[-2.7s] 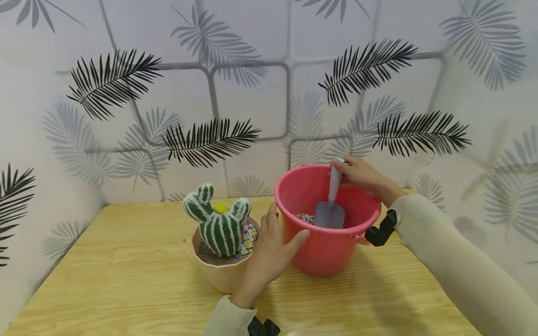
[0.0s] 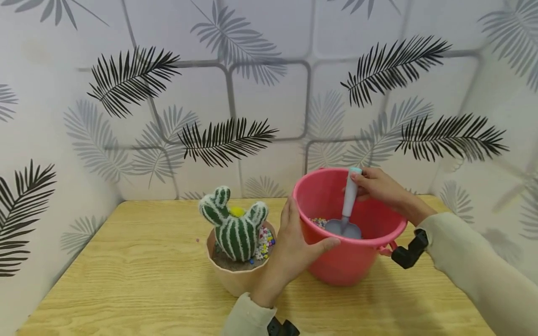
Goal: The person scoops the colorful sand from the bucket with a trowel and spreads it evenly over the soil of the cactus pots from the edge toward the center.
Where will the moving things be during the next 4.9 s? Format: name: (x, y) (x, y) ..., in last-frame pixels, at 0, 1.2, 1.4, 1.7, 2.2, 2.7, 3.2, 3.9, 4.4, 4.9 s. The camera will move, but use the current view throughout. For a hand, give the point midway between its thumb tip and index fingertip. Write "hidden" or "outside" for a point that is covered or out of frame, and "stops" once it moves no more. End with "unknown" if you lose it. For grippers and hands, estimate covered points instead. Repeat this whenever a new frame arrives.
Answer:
light blue plastic trowel: (346, 217) (350, 215) (351, 212) (351, 207) (350, 196) (347, 194) (341, 190) (331, 177) (320, 177) (307, 179)
left hand: (313, 209) (311, 210) (312, 210) (311, 210) (311, 211) (313, 220) (302, 232) (283, 234) (265, 240) (246, 245)
right hand: (342, 178) (347, 174) (350, 171) (347, 167) (351, 159) (347, 158) (341, 153) (335, 141) (324, 143) (315, 144)

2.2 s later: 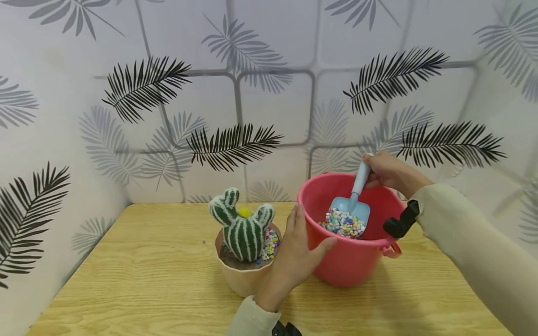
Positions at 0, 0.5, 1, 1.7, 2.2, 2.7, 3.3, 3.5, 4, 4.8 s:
light blue plastic trowel: (353, 200) (350, 197) (344, 193) (334, 181) (323, 181) (311, 183) (300, 187) stops
left hand: (315, 213) (318, 221) (307, 233) (288, 234) (271, 240) (253, 245) (228, 236) (231, 234) (237, 235) (239, 240)
right hand: (353, 164) (350, 162) (344, 158) (338, 147) (327, 148) (318, 149) (309, 152) stops

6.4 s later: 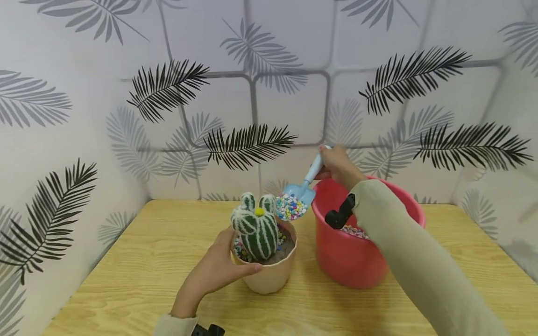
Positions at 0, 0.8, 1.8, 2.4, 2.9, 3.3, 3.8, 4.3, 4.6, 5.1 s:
light blue plastic trowel: (303, 188) (296, 192) (292, 194) (295, 190) (295, 192) (294, 194) (294, 194) (295, 195) (293, 194) (291, 191)
right hand: (317, 152) (308, 156) (304, 156) (305, 152) (305, 152) (303, 152) (299, 150) stops

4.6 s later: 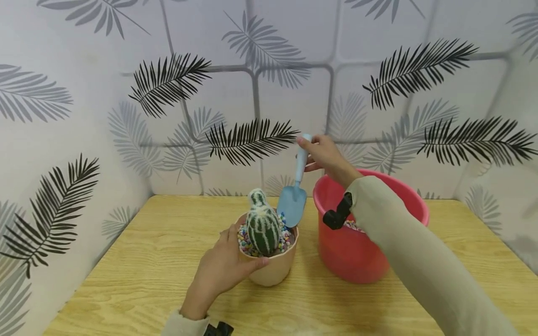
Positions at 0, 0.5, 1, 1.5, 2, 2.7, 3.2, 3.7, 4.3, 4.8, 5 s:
light blue plastic trowel: (296, 189) (294, 187) (296, 186) (303, 177) (318, 164) (356, 162) (371, 170) (375, 183) (376, 193) (376, 200) (373, 197)
left hand: (259, 231) (257, 230) (257, 233) (248, 245) (251, 248) (280, 263) (306, 255) (323, 230) (339, 212) (338, 205) (337, 206)
right hand: (299, 146) (298, 144) (302, 142) (313, 133) (330, 118) (366, 115) (380, 125) (382, 136) (378, 151) (372, 158) (371, 160)

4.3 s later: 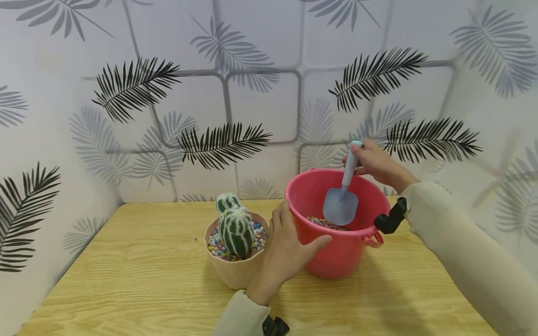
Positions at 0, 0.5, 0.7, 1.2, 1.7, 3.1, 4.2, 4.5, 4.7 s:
light blue plastic trowel: (344, 191) (344, 198) (341, 195) (336, 203) (335, 212) (338, 191) (321, 181) (312, 179) (306, 179)
left hand: (307, 210) (308, 204) (306, 205) (305, 205) (306, 205) (307, 216) (287, 232) (278, 234) (271, 236)
right hand: (344, 151) (339, 158) (338, 160) (333, 171) (333, 174) (336, 158) (322, 149) (313, 147) (309, 147)

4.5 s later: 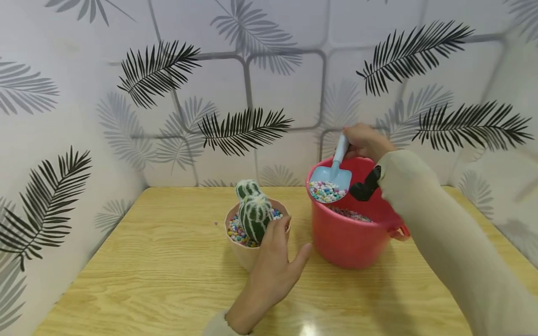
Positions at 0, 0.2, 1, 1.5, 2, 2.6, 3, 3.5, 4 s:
light blue plastic trowel: (335, 169) (328, 169) (308, 174) (298, 177) (293, 179) (290, 183) (287, 186) stops
left hand: (299, 224) (293, 225) (254, 229) (252, 222) (253, 224) stops
right hand: (337, 135) (332, 135) (318, 137) (310, 140) (308, 140) (304, 143) (301, 144) (300, 144) (294, 140)

